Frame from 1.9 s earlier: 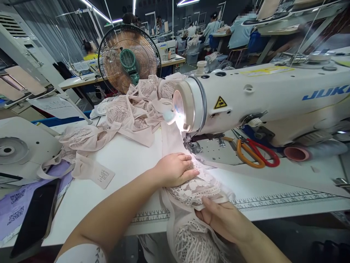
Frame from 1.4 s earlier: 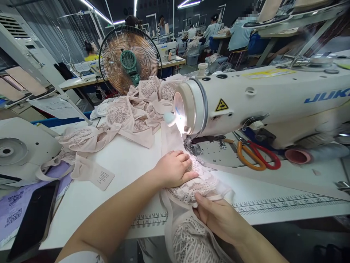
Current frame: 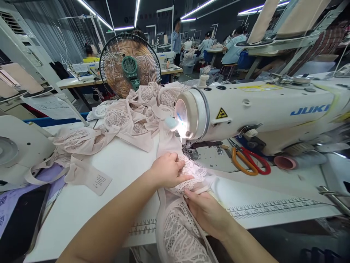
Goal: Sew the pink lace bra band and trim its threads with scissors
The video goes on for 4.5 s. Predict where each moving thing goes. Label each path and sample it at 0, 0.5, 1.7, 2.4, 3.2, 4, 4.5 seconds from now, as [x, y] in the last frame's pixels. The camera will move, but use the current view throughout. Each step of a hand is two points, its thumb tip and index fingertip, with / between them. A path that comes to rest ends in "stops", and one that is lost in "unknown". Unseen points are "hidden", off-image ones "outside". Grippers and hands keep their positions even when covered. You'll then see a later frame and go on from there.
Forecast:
pink lace bra piece: [187, 175] [184, 179] [173, 164] [173, 157] [170, 151] [169, 138] [167, 133]
left hand: [193, 177]/[184, 165] [177, 180]/[186, 173] [187, 185]/[193, 185] [182, 178]/[191, 173] [181, 170]/[188, 167] [178, 159]/[183, 157] [176, 154]/[179, 154]
right hand: [183, 186]/[171, 177] [219, 182]/[208, 173] [213, 189]/[201, 180] [203, 179]/[197, 177] [203, 171]/[191, 165] [202, 168]/[191, 164] [205, 167]/[193, 164]

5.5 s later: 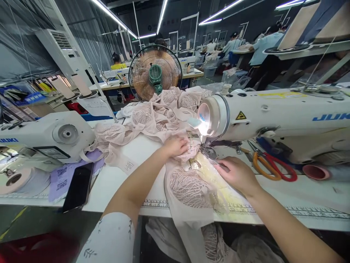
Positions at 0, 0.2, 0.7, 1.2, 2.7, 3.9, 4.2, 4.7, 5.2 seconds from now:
pink lace bra piece: [178, 140] [176, 141] [163, 132] stops
pink lace bra piece: [187, 190] [187, 190] [200, 198] [207, 197] [209, 201] [221, 204] [216, 197] [209, 196] [196, 199]
small dark metal blade: hidden hidden hidden hidden hidden hidden hidden [250, 150] [235, 177]
left hand: [189, 146]/[188, 143] [182, 151]/[178, 141] [193, 193]/[182, 180] [174, 173]/[172, 153] [152, 153]/[150, 144] [174, 181]/[179, 180] [170, 175]/[174, 175] [162, 174]/[164, 170] [163, 181]/[166, 171]
right hand: [216, 164]/[216, 166] [216, 165]/[219, 171] [228, 167]/[226, 164] [212, 203]/[206, 184] [204, 199]/[210, 201] [216, 183]/[207, 173] [259, 157]/[257, 159] [244, 153]/[253, 159] [231, 173]/[235, 172]

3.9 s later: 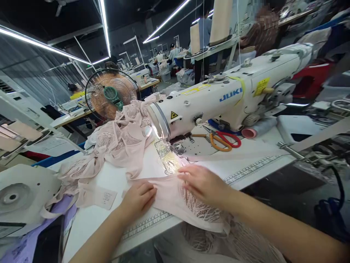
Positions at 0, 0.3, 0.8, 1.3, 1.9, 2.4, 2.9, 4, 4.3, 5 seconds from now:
pink lace bra piece: [189, 201] [190, 196] [193, 197] [194, 200] [188, 200] [184, 196] [186, 198] [183, 195] [184, 196] [186, 198]
small dark metal blade: hidden hidden [208, 136] [200, 166] [162, 185] [150, 181] [149, 183] [148, 185] [151, 183] [152, 182]
left hand: [152, 195]/[158, 191] [147, 191]/[153, 187] [142, 192]/[144, 186] [145, 199]/[146, 186] [152, 209]/[150, 182] [154, 211]/[154, 185] stops
right hand: [185, 180]/[177, 174] [212, 140]/[213, 142] [205, 140]/[213, 142] [196, 164]/[199, 161] [157, 186]/[168, 189] [149, 179]/[152, 179] [150, 181]/[155, 182] [148, 181]/[155, 183] [153, 182]/[158, 183] [154, 182]/[154, 180]

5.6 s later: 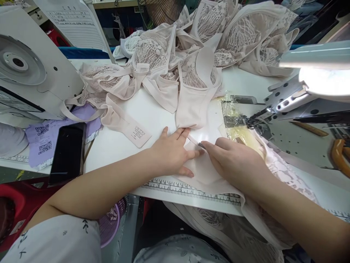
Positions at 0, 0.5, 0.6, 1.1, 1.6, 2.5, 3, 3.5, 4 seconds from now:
pink lace bra piece: [246, 191] [241, 186] [236, 190] [238, 191] [233, 187] [231, 189] [234, 188] stops
small dark metal blade: [201, 147] [217, 150] [209, 150] [190, 131] [184, 134] [182, 132] [190, 135] [212, 140] [193, 138]
left hand: [195, 177]/[202, 150] [185, 163]/[185, 139] [184, 160]/[180, 139] [192, 174]/[192, 139] [192, 175]/[189, 143] [192, 175]/[191, 143] [191, 175]/[191, 140] [193, 173]/[189, 140] [201, 178]/[198, 143]
right hand: [211, 151]/[205, 146] [223, 154]/[220, 160] [216, 154]/[210, 154] [200, 132]/[193, 133] [192, 138]/[191, 141] [192, 138]/[189, 139] [201, 141]/[193, 140] [221, 143]/[219, 150] [204, 143]/[203, 145]

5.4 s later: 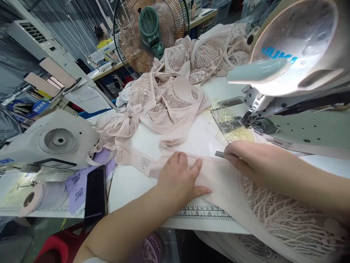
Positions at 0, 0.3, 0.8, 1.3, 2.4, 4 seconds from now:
pink lace bra piece: [254, 201] [237, 196] [241, 194] [238, 197] [249, 196] [255, 204]
small dark metal blade: hidden [208, 155] [189, 151] [195, 153] [220, 153] hidden
left hand: [211, 192]/[199, 160] [205, 178]/[189, 157] [215, 192]/[200, 159] [217, 191]/[202, 157] [212, 190]/[201, 158] [226, 186]/[220, 161]

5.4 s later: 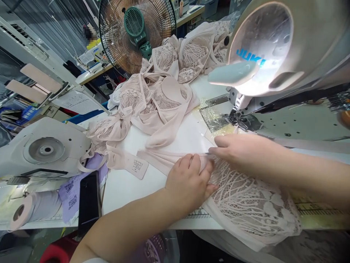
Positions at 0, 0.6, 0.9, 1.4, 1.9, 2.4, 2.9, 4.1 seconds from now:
small dark metal blade: [208, 153] [212, 154] [209, 153] [215, 148] [210, 152] [210, 150] hidden hidden
left hand: [218, 189]/[212, 161] [218, 188]/[212, 161] [218, 188]/[212, 160] [216, 187]/[208, 161] [217, 186]/[212, 160] [216, 186]/[212, 161] [217, 186]/[212, 161] [235, 179]/[223, 156]
right hand: [230, 153]/[221, 158] [233, 151]/[223, 157] [231, 150]/[220, 155] [222, 146]/[227, 152] [225, 147]/[224, 153] [226, 148]/[222, 153] [232, 145]/[228, 150] [236, 140]/[230, 145]

